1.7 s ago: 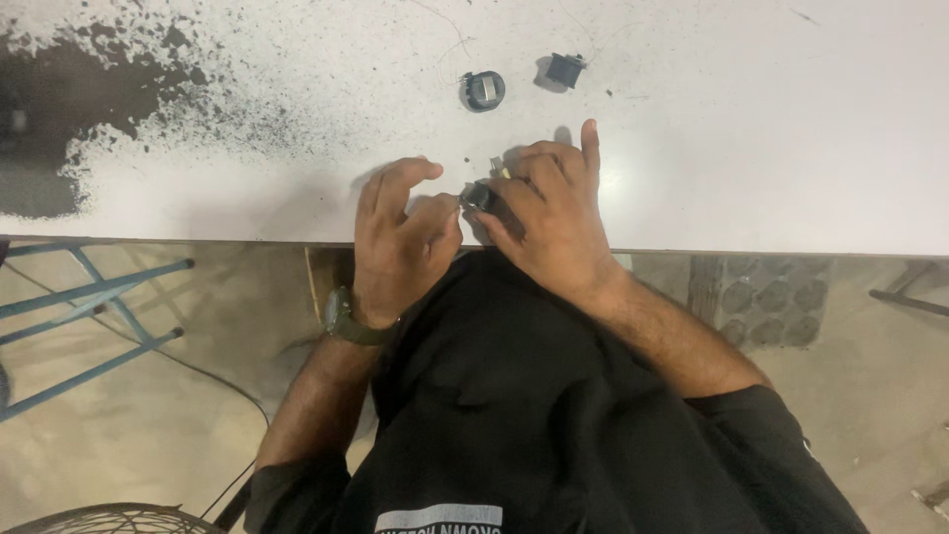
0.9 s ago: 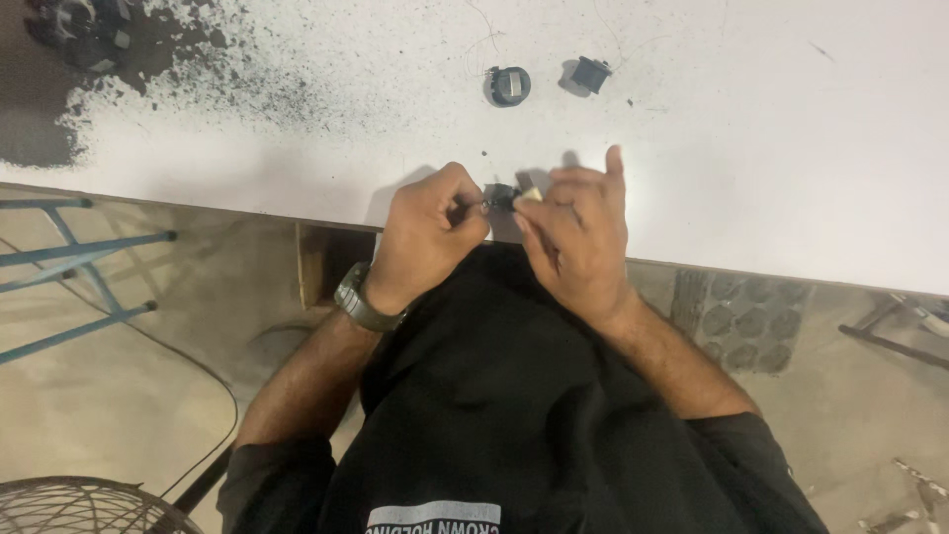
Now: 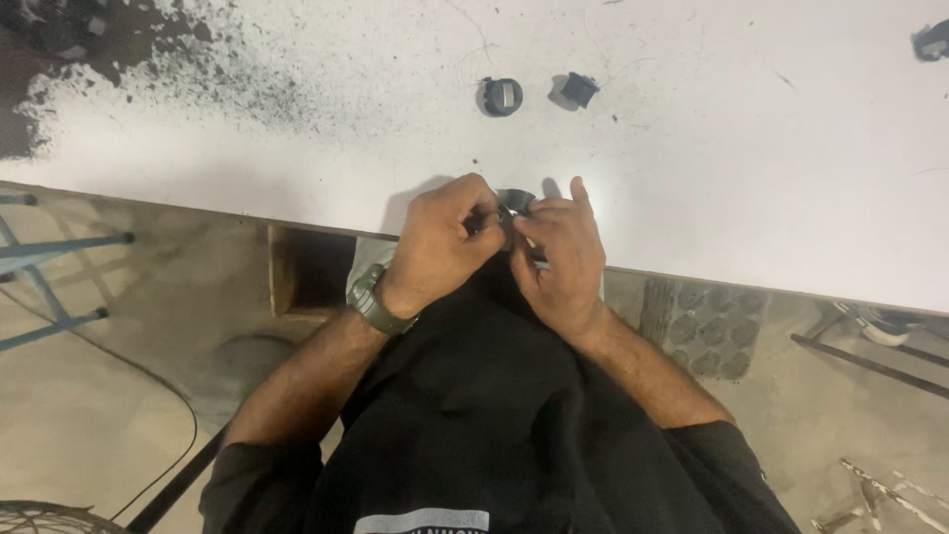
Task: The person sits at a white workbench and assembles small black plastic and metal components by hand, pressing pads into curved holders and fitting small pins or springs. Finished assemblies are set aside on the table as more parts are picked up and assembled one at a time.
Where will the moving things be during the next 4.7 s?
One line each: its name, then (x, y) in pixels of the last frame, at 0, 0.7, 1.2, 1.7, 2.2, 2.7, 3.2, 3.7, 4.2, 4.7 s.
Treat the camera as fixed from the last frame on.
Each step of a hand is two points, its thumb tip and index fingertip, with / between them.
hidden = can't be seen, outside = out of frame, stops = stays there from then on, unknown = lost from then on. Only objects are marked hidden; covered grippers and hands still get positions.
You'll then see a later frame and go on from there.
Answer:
small black plastic bobbin: (515, 203) (707, 109) stops
small black plastic bobbin: (501, 96) (505, 211) (523, 200) (516, 199) (520, 200) (515, 203) (518, 202) (521, 206) (525, 209) (530, 211)
small cream-handled blade: (525, 237) (535, 190) (549, 187) (526, 240) (524, 242) (522, 243) (541, 219) (539, 183) (537, 186) (530, 249)
left hand: (497, 217)/(489, 211) (510, 230)/(495, 191) (494, 225)/(500, 208) (494, 227)/(494, 216) (505, 220)/(498, 218) (493, 220)/(494, 215) (492, 220)/(491, 197) (485, 219)/(488, 207) (493, 210)/(492, 202) (504, 226)/(495, 221)
right hand: (524, 229)/(526, 220) (517, 244)/(528, 203) (518, 233)/(539, 206) (521, 241)/(530, 227) (520, 241)/(525, 231) (517, 242)/(520, 242) (539, 227)/(530, 217) (512, 229)/(527, 197) (510, 235)/(526, 202) (525, 249)/(536, 237)

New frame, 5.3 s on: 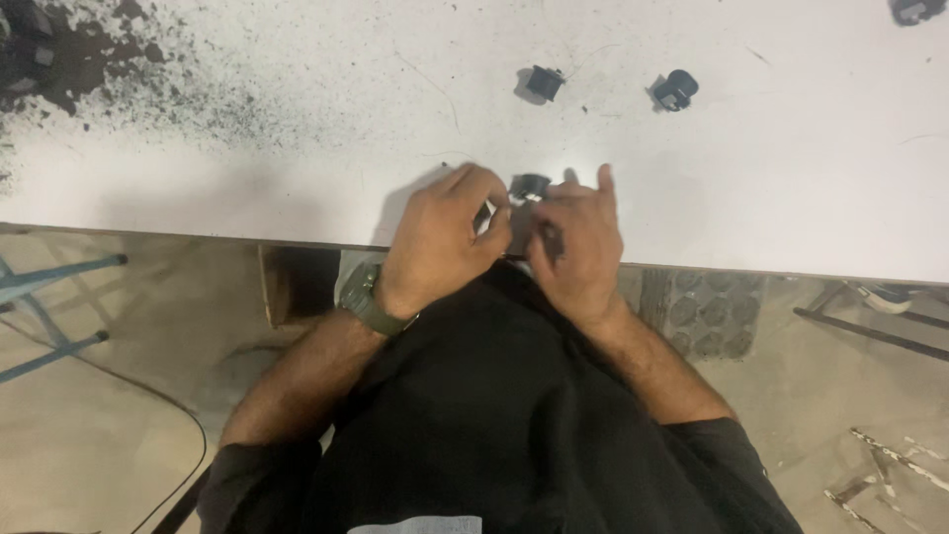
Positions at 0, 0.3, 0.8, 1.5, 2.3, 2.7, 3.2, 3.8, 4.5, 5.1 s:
small black plastic bobbin: (529, 187) (688, 91) stops
small black plastic bobbin: (544, 83) (544, 76) (512, 195) (503, 207) (499, 205) (502, 205) (497, 205) (495, 200) (493, 206) (497, 215)
small cream-handled blade: (543, 231) (608, 195) (531, 164) (522, 179) (522, 255) (520, 252) (515, 255) (515, 243) (527, 181) (531, 216)
left hand: (509, 209)/(492, 193) (573, 85)/(528, 67) (486, 221)/(477, 193) (487, 228)/(491, 209) (486, 222)/(482, 221) (489, 220)/(484, 212) (481, 222)/(480, 214) (477, 220)/(475, 207) (473, 225)/(476, 215) (476, 228)/(467, 227)
right hand: (541, 221)/(548, 207) (619, 196)/(618, 184) (505, 221)/(516, 178) (494, 230)/(512, 198) (508, 239)/(514, 229) (509, 242)/(515, 232) (511, 243)/(511, 242) (514, 231)/(509, 228) (493, 229)/(507, 199) (508, 241)/(514, 221)

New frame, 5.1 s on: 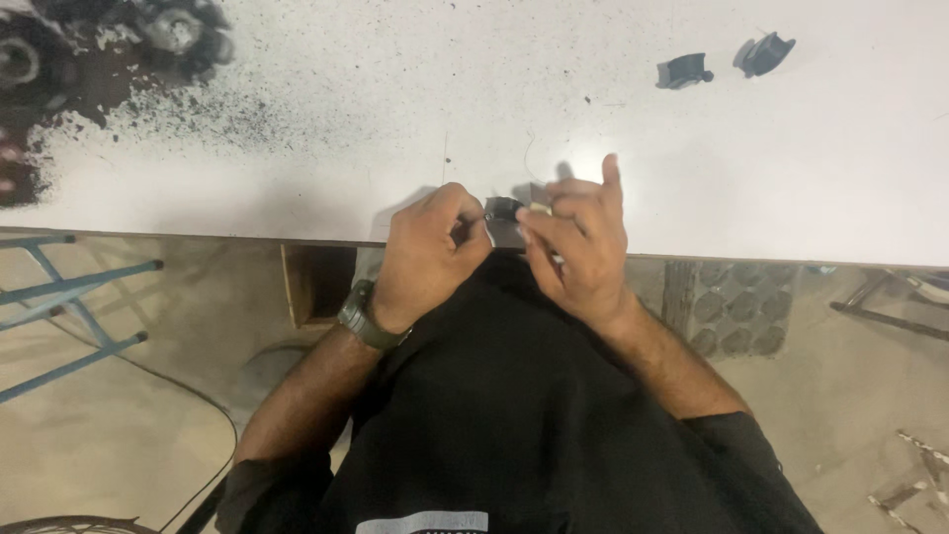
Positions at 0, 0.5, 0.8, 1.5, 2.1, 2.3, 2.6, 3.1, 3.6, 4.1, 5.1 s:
small black plastic bobbin: (503, 209) (512, 211) (725, 63) stops
small cream-handled blade: (537, 209) (522, 252) (681, 124) (571, 181) (524, 217) (527, 218) (526, 220) (525, 213) (523, 217) (532, 208) (528, 208)
black stator ring with metal hub: (175, 33) (175, 33) (175, 33) (484, 177) (486, 193) (485, 192) (488, 191) (489, 193) (486, 191) (487, 199) (492, 204)
left hand: (482, 223)/(472, 221) (491, 229)/(482, 224) (416, 105)/(350, 49) (504, 223)/(477, 113) (488, 197)/(484, 179) (487, 197)/(483, 182) (485, 199)/(484, 184) (492, 194)/(487, 190) (483, 192)/(483, 187) (485, 184)/(482, 162) (480, 187)/(482, 170)
right hand: (515, 235)/(520, 215) (516, 245)/(518, 237) (657, 138)/(671, 125) (573, 189)/(588, 170) (519, 211)/(526, 199) (518, 209)/(522, 198) (516, 211)/(519, 197) (514, 210)/(523, 194) (513, 210)/(514, 197) (523, 200)/(530, 190) (516, 205)/(523, 195)

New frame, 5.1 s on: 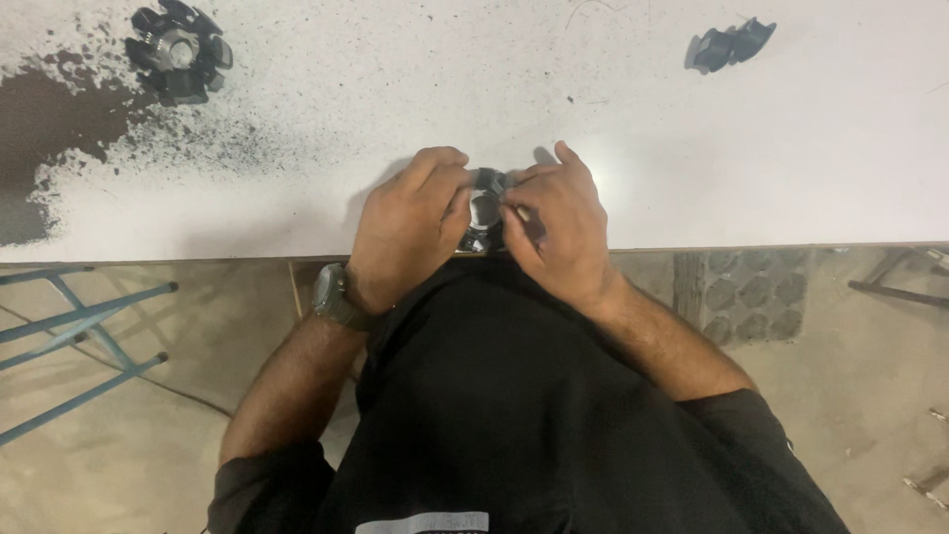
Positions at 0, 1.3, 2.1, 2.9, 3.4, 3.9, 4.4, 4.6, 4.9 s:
small cream-handled blade: (517, 211) (658, 111) (564, 190) (513, 209) (510, 210) (515, 210) (518, 207) (528, 201) (521, 199)
black stator ring with metal hub: (480, 209) (655, 76) (706, 34) stops
black stator ring with metal hub: (179, 53) (158, 58) (463, 197) stops
left hand: (469, 193)/(470, 176) (186, 68)/(123, 2) (502, 240)/(446, 137) (472, 205)/(470, 189) (478, 205)/(474, 196) (473, 192)/(471, 189) (473, 194)/(460, 177) (472, 195)/(454, 175) (464, 189)/(455, 173)
right hand: (506, 208)/(511, 198) (658, 129)/(670, 125) (564, 199)/(577, 186) (504, 207)/(507, 192) (500, 205)/(503, 191) (503, 208)/(508, 195) (510, 202)/(511, 192) (515, 197)/(520, 185) (512, 197)/(517, 181)

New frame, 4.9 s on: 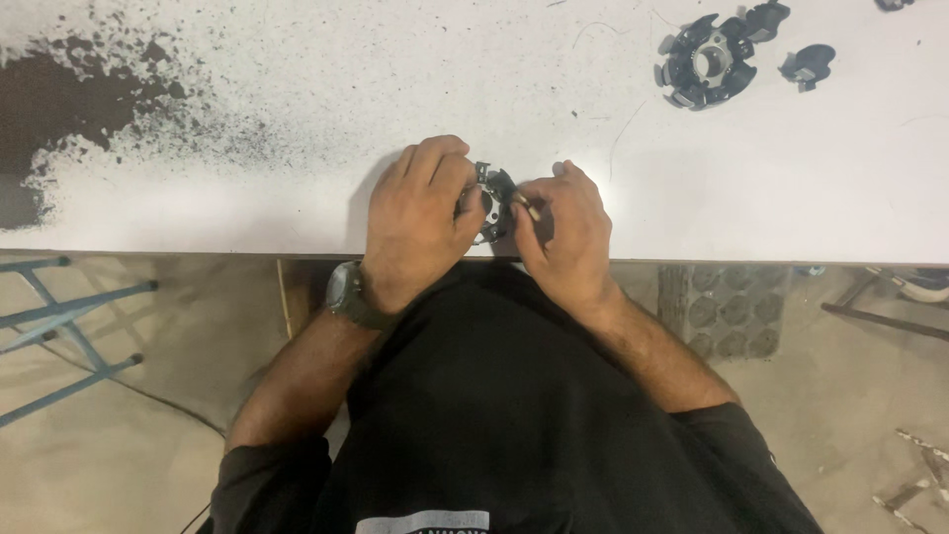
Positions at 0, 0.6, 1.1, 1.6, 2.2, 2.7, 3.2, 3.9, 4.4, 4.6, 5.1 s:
small cream-handled blade: (528, 208) (526, 201) (515, 221) (505, 226) (718, 150) (782, 137) (557, 203) (512, 214) (514, 212) stops
black stator ring with metal hub: (480, 203) (482, 210) (483, 214) (486, 215) (691, 151) (753, 137) stops
black stator ring with metal hub: hidden hidden hidden hidden outside (431, 122) (480, 200) (474, 196) (473, 196) (472, 197) (479, 208)
left hand: (473, 195)/(466, 179) (479, 205)/(482, 188) (468, 209)/(467, 193) (470, 219)/(470, 202) outside (462, 170)/(419, 58) (511, 228)/(501, 199) (476, 208)/(472, 196) (474, 201)/(469, 198) (472, 202)/(468, 199) (464, 205)/(441, 186)
right hand: (519, 205)/(526, 190) (514, 201)/(518, 187) (504, 221)/(508, 210) (503, 219)/(505, 209) (705, 146)/(723, 135) (763, 145)/(784, 137) (552, 208)/(564, 191) (504, 213)/(505, 196) (502, 214)/(506, 195) (504, 216)/(502, 200) (509, 213)/(517, 205)

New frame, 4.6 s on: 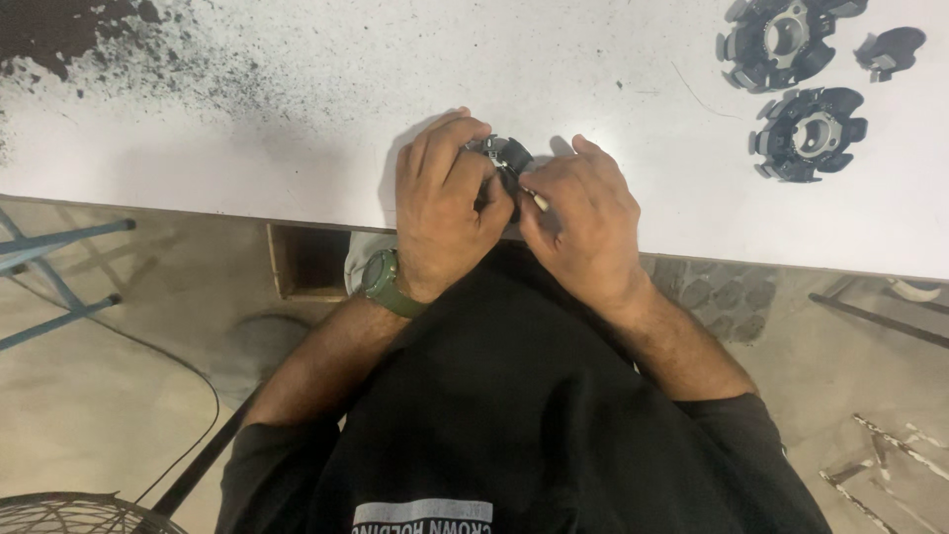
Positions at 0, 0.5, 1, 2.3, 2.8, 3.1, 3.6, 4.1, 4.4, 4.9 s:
small cream-handled blade: (535, 197) (544, 199) (561, 191) (535, 205) (668, 165) (835, 122) (709, 130) (536, 162) (537, 177) (531, 237)
black stator ring with metal hub: (495, 175) (504, 191) (516, 189) (512, 193) (635, 158) (802, 126) (907, 121) stops
small black plastic bobbin: hidden hidden hidden hidden hidden outside outside (515, 192) (506, 193) (509, 198)
left hand: (490, 177)/(487, 174) (483, 181)/(461, 159) (501, 173)/(500, 156) (493, 184)/(488, 174) (417, 122)/(409, 116) unknown
right hand: (526, 196)/(527, 180) (532, 193)/(543, 187) (546, 185)/(565, 177) (526, 199)/(535, 194) (652, 155)/(667, 153) (827, 137)/(846, 127) (707, 153)/(702, 143) (520, 219)/(528, 184) (506, 221)/(530, 196) (528, 240)/(538, 227)

